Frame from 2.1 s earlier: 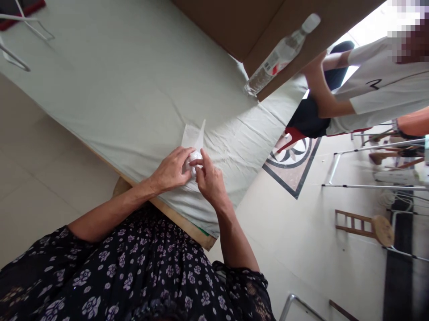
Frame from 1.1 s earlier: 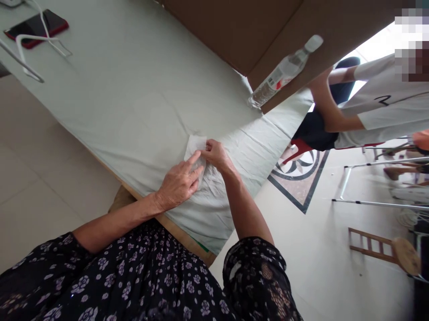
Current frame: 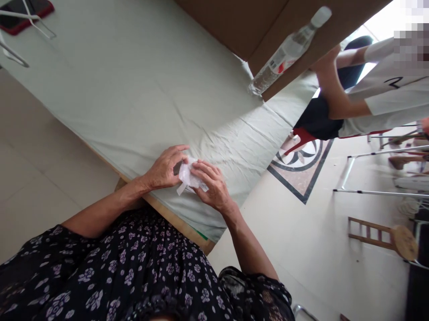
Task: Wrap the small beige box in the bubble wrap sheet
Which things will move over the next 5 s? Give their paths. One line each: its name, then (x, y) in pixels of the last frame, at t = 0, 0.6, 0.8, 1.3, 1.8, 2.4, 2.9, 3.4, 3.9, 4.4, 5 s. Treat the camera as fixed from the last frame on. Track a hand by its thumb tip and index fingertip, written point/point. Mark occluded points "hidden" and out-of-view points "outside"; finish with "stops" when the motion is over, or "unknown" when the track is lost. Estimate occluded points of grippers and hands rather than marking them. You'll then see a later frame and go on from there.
small beige box: hidden (188, 172) (187, 172) (188, 171) (187, 165) (185, 160) (187, 158) (187, 159) (186, 159) (188, 157) (190, 160)
bubble wrap sheet: (190, 176) (189, 165) (189, 163) (188, 165) (187, 161) (185, 159) (187, 158) (187, 159) (186, 159) (188, 157) (190, 160)
left hand: (182, 174)/(186, 164) (186, 161)/(180, 164) (185, 167)/(189, 153) (185, 166)/(189, 160) (186, 159)/(188, 158) (181, 152)/(184, 152) (179, 152)/(182, 151) (178, 152)/(183, 151) (175, 151)/(179, 148) (175, 150)/(179, 143) (180, 154)/(183, 143)
right hand: (196, 182)/(186, 172) (194, 161)/(191, 165) (193, 159)/(193, 166) (193, 155)/(190, 158) (187, 146)/(187, 149) (184, 164)/(181, 157) (185, 166)/(195, 140) (180, 167)/(185, 151) (179, 168)/(187, 144) (181, 165)/(187, 149) (182, 168)/(189, 151)

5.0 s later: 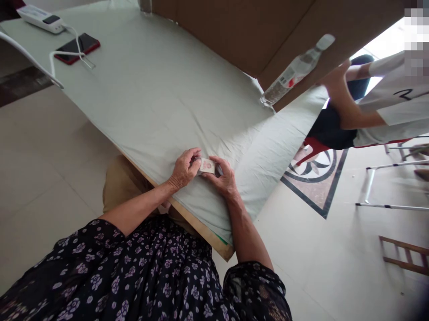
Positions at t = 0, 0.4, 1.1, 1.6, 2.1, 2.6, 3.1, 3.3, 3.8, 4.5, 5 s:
bubble wrap sheet: (208, 166) (207, 166) (205, 167) (203, 163) (194, 158) (200, 164) (213, 147) (214, 144) (214, 153) (218, 144) (211, 148)
left hand: (198, 160)/(201, 150) (197, 159)/(201, 150) (195, 157)/(199, 149) (198, 173)/(199, 149) (202, 173)/(201, 150) (204, 169)/(201, 149) (207, 166)/(207, 145) (207, 162)/(208, 155) (205, 149)/(205, 145) (216, 172)/(214, 159) (172, 151)/(173, 147)
right hand: (201, 173)/(207, 158) (202, 172)/(207, 157) (202, 173)/(208, 155) (202, 176)/(206, 158) (207, 165)/(204, 168) (211, 148)/(208, 154) (224, 119)/(222, 124) (233, 124)/(231, 129) (213, 151)/(215, 157) (224, 150)/(222, 156) (237, 150)/(238, 150)

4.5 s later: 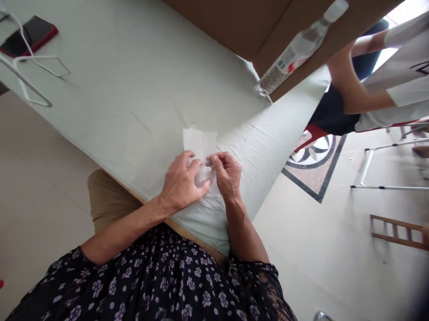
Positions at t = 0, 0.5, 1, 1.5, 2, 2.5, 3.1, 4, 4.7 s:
small beige box: hidden (194, 172) (194, 172) (193, 172) (244, 168) (241, 168) (242, 168) (205, 179) (205, 180)
bubble wrap sheet: (201, 156) (198, 155) (193, 157) (194, 159) (196, 166) (194, 167) (202, 172) (202, 172) (207, 170)
left hand: (205, 179)/(202, 166) (157, 159)/(157, 154) (190, 166)/(191, 159) (187, 187)/(189, 160) (188, 191)/(190, 161) (183, 193)/(188, 166) (188, 196)/(193, 178) (189, 198)/(196, 175) (185, 194)/(189, 191)
right hand: (212, 155)/(211, 160) (228, 151)/(230, 151) (204, 188)/(201, 180) (193, 180)/(194, 164) (238, 172)/(252, 160) (201, 194)/(207, 176) (237, 173)/(249, 163) (206, 186)/(208, 169) (219, 198)/(216, 198)

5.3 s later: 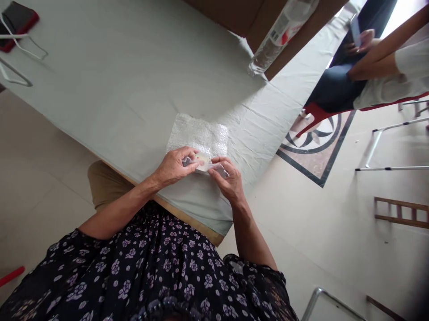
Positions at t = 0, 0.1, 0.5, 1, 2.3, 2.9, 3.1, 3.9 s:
bubble wrap sheet: (198, 144) (197, 145) (200, 151) (200, 153) (198, 149) (205, 146) (208, 146) (210, 155)
left hand: (197, 163)/(192, 164) (198, 163)/(192, 164) (198, 167)/(190, 168) (198, 167)/(192, 167) (176, 162)/(164, 166) (186, 164)/(182, 162) (194, 166)/(191, 164) (196, 172)/(201, 168)
right hand: (208, 170)/(211, 172) (208, 170)/(209, 173) (207, 171)/(211, 176) (215, 181)/(212, 179) (194, 174)/(188, 166) (194, 173)/(189, 169) (196, 174)/(191, 168) (216, 179)/(229, 167)

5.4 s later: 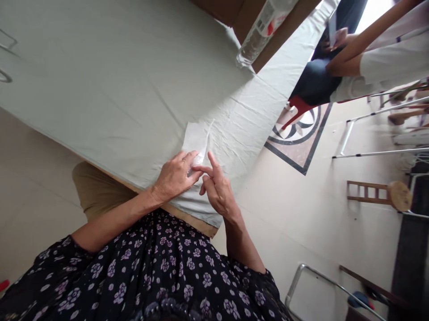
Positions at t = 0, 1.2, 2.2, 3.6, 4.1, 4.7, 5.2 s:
bubble wrap sheet: (196, 147) (198, 144) (194, 159) (188, 156) stops
left hand: (196, 170)/(197, 153) (194, 170)/(193, 166) (185, 169)/(192, 151) (187, 156)/(186, 138) (181, 153)/(183, 140) (184, 166)/(185, 134) (182, 165)/(181, 137)
right hand: (204, 177)/(206, 151) (199, 140)/(200, 147) (198, 159)/(195, 158) (191, 153)/(186, 153) (192, 171)/(184, 167) (187, 170)/(196, 133) (187, 167)/(189, 147)

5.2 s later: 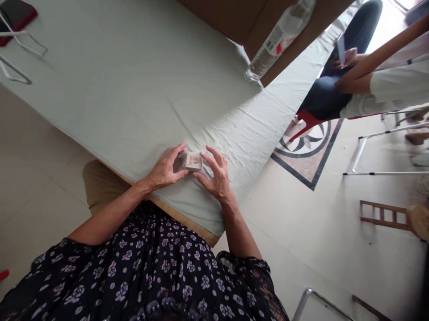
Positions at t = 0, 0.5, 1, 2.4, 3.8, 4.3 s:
small beige box: (193, 161) (194, 161) (192, 161) (196, 161) (195, 170) (196, 169)
bubble wrap sheet: (192, 160) (194, 160) (192, 160) (194, 160) (197, 153) (197, 150)
left hand: (187, 170)/(188, 143) (184, 171)/(184, 144) (189, 169)/(184, 143) (189, 166)/(187, 152) (188, 153)/(190, 145) (173, 146)/(171, 151)
right hand: (192, 172)/(195, 153) (208, 166)/(204, 164) (197, 165)/(194, 161) (200, 152)/(199, 155) (206, 150)/(208, 155) (220, 147)/(219, 145)

